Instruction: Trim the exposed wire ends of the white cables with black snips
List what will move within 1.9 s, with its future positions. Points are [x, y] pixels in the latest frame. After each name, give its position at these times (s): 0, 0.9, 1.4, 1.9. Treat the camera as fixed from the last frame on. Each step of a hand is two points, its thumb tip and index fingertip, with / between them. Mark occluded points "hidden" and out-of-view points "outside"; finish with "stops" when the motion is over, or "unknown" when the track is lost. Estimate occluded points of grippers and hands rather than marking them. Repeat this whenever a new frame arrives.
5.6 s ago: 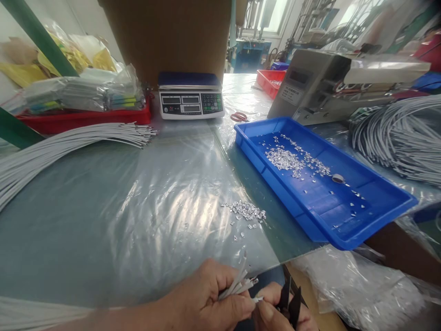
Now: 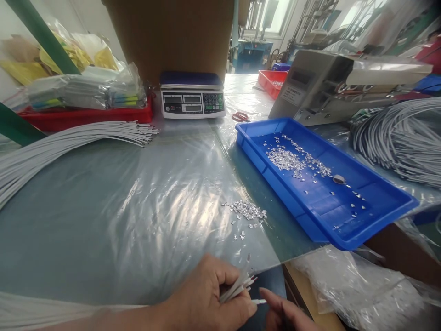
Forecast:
bunch of white cables: [234, 290] [236, 299] stops
left hand: [250, 306]/[237, 322] outside [256, 329]/outside [259, 318]/outside

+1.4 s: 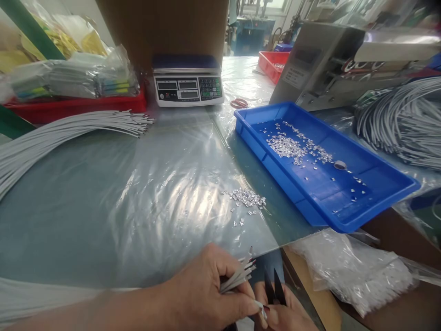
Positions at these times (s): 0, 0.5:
left hand: [253, 306]/[250, 325] [257, 297]/[242, 312]

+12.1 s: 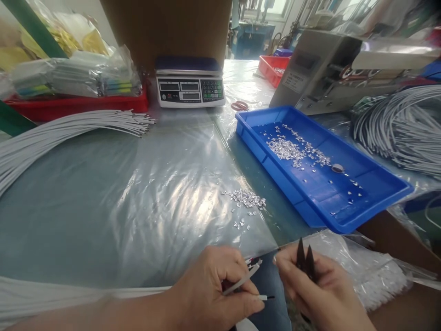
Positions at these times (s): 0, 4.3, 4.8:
black snips: [306, 264] [286, 300] [292, 272]
left hand: [264, 300]/[256, 318] outside [260, 322]/outside
right hand: [269, 245]/[279, 266] [274, 324]/[278, 330] unknown

